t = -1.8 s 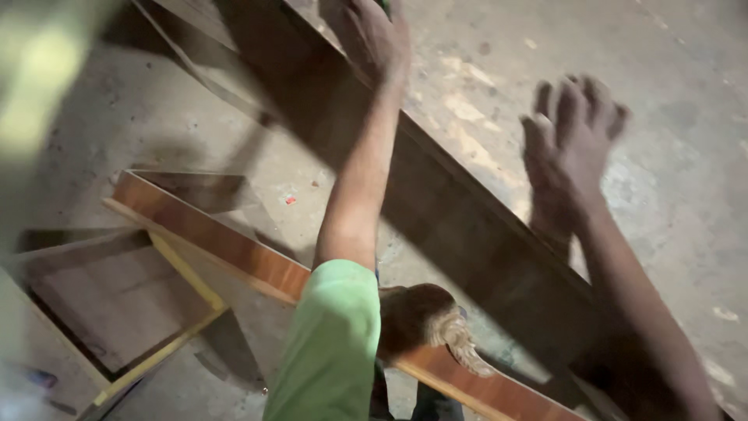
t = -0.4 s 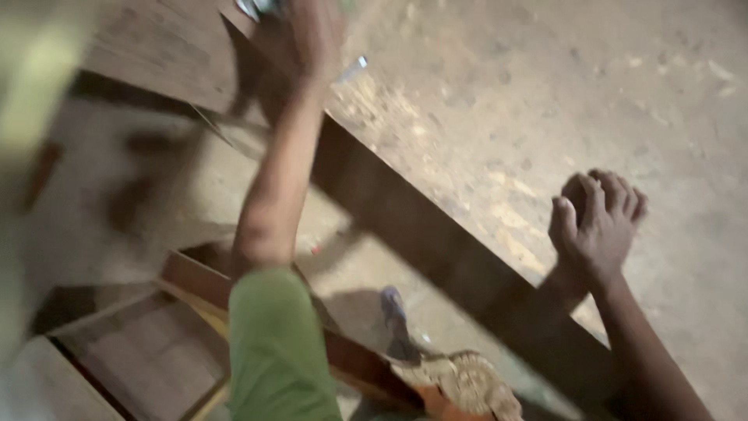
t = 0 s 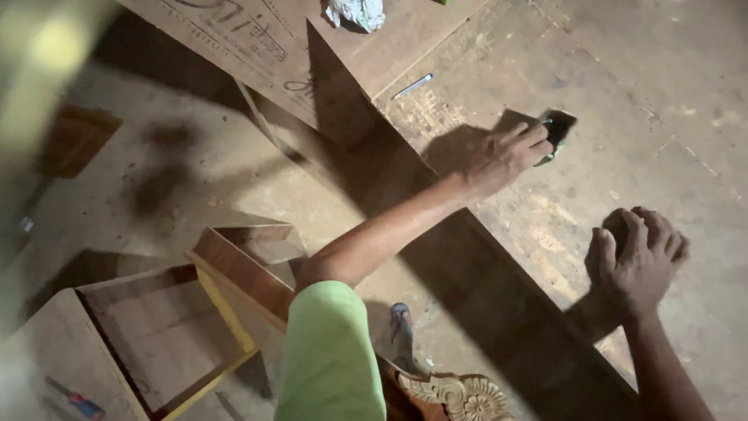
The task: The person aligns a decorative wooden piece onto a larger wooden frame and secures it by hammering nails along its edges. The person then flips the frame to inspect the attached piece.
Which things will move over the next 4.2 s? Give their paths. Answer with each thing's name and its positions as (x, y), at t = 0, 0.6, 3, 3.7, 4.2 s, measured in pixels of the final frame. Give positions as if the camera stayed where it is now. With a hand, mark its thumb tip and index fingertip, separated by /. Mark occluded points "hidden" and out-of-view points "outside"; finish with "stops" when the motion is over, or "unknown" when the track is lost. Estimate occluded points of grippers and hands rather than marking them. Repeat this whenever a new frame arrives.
small green nail box: (554, 133) (514, 128) stops
blue and white pen: (413, 85) (427, 87) outside outside outside
left hand: (523, 147)/(540, 144) (426, 88)/(423, 79) outside outside outside

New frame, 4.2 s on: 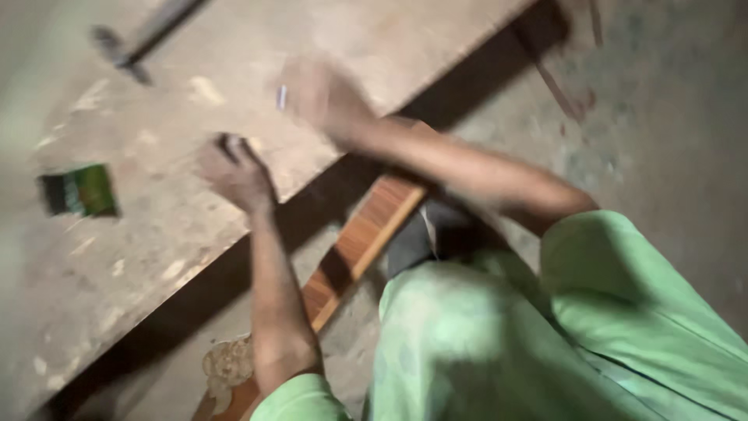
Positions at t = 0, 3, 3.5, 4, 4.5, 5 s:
thin wooden stick: hidden (475, 127) (483, 116) (491, 105) (628, 47) hidden
right hand: (288, 99)/(290, 103) (466, 101)/(460, 102) (416, 124)/(411, 127) (481, 100)/(488, 86) (612, 55)/(624, 41) (622, 158)/(615, 153)

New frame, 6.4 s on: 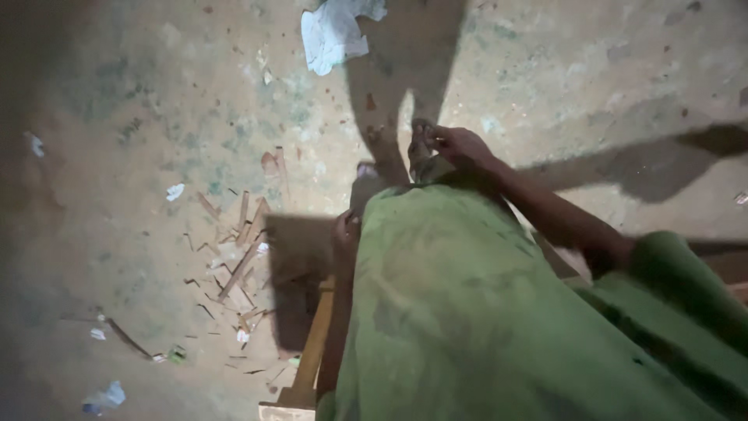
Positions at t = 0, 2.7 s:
left hand: (357, 213)/(350, 204) outside
right hand: (429, 149)/(430, 137) outside

